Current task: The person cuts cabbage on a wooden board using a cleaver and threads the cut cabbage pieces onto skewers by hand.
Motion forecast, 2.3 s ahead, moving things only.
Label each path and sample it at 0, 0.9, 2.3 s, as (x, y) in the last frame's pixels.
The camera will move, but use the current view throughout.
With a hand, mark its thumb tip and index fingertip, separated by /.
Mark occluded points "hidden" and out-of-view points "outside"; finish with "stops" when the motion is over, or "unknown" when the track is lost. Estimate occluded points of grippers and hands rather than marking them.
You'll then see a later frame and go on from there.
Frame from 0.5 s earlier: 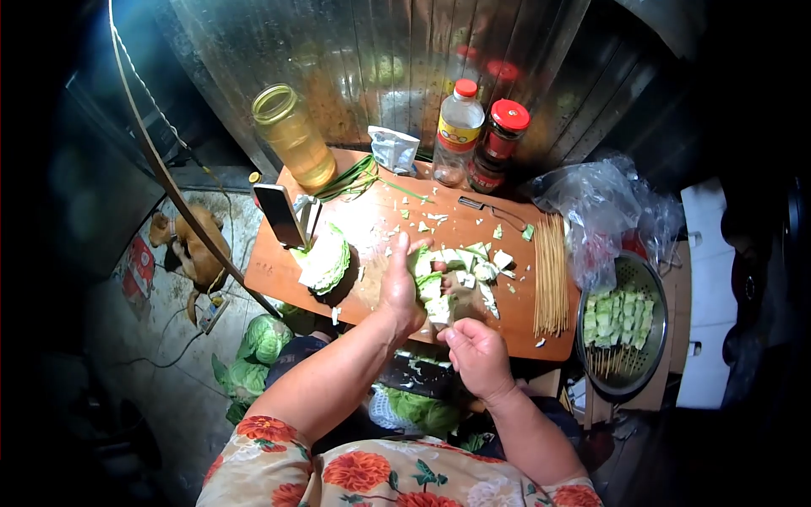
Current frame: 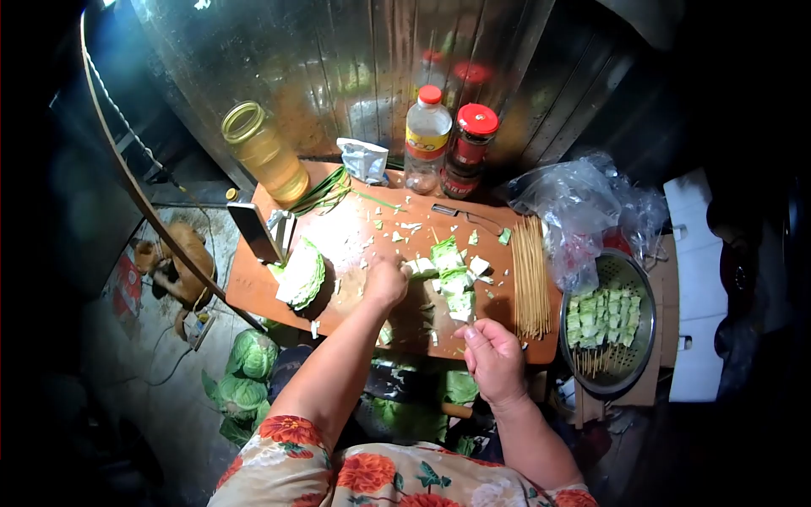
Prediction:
bamboo skewer threaded with cabbage: (454, 284) (412, 301) (418, 300)
small cut cabbage piece: (416, 267) (380, 241) (404, 250)
left hand: (405, 267)/(400, 258) (373, 244)/(370, 234) (392, 255)/(390, 246)
right hand: (469, 329)/(458, 338) (435, 346)/(427, 353) (430, 350)/(425, 361)

